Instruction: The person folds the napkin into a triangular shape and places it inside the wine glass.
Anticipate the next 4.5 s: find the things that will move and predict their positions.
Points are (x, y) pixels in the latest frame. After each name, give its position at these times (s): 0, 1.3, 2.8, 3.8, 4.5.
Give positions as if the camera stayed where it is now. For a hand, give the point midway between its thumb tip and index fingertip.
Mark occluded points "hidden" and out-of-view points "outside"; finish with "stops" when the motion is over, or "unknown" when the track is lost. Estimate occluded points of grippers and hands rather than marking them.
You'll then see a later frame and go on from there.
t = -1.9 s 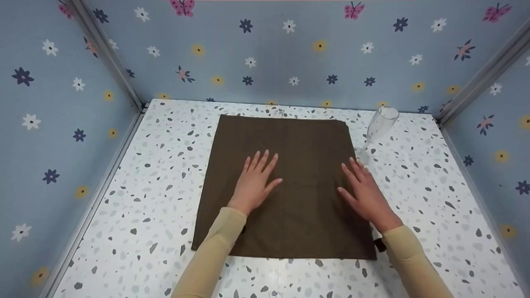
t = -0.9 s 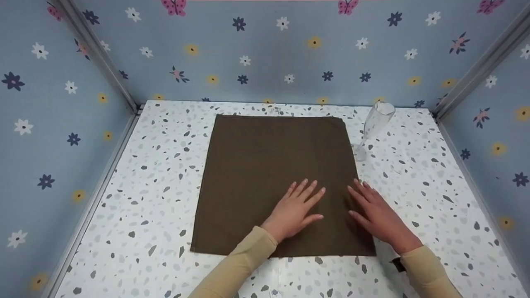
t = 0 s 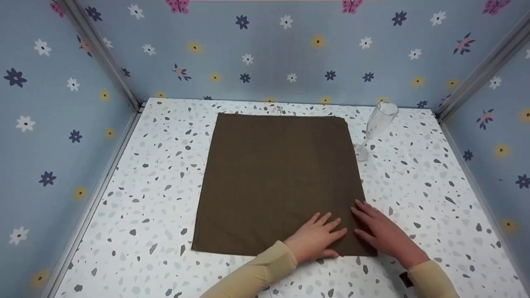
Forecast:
left hand: (337, 239) (335, 245) (329, 219) (326, 219) (333, 220)
right hand: (347, 215) (359, 213) (361, 218) (359, 209) (350, 201)

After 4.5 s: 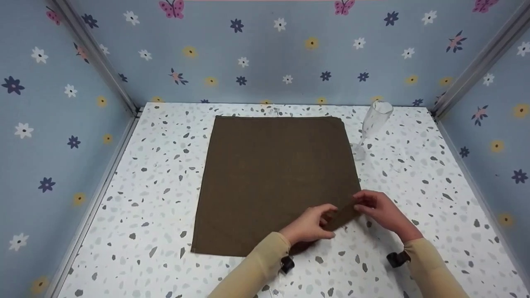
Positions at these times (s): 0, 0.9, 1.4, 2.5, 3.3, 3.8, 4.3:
left hand: (331, 219) (314, 203) (292, 188) (273, 177) (274, 178) (274, 190) (258, 162)
right hand: (347, 200) (344, 192) (328, 175) (311, 162) (317, 177) (313, 182) (297, 156)

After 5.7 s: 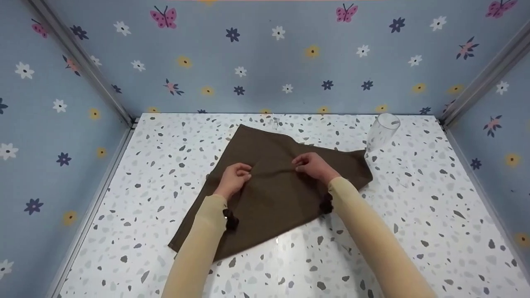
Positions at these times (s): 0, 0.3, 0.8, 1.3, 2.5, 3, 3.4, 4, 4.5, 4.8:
brown cloth napkin: (270, 190) (274, 194) (278, 200) (277, 201) (273, 191) (274, 190) (273, 191) (283, 194) stops
left hand: (245, 169) (248, 172) (257, 176) (252, 184) (243, 143) (239, 151) (225, 169) (230, 170) (229, 174) (227, 174)
right hand: (289, 163) (294, 172) (299, 179) (293, 175) (281, 134) (296, 146) (309, 155) (323, 164) (328, 168) (323, 164)

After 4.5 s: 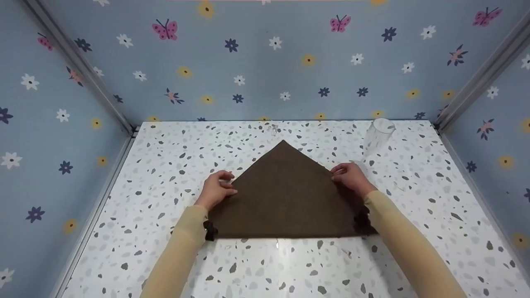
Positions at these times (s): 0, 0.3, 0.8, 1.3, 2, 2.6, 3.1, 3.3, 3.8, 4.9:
left hand: (229, 180) (227, 180) (224, 180) (232, 171) (248, 164) (247, 162) (253, 166) (254, 162) (254, 159) (232, 168)
right hand: (326, 173) (321, 169) (316, 162) (313, 161) (305, 157) (303, 158) (304, 158) (303, 157) (300, 155) (321, 163)

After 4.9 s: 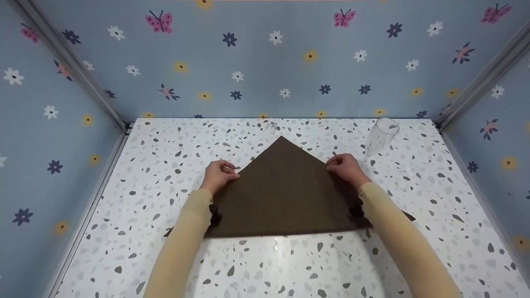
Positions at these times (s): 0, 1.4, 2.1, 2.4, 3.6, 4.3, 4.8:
right hand: (321, 163) (336, 217) (340, 221) unknown

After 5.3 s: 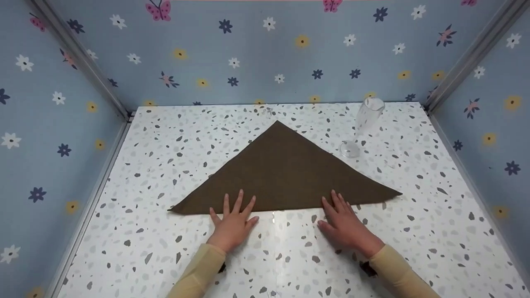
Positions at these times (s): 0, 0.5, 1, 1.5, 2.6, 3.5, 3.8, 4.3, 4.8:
right hand: (315, 206) (353, 201) unknown

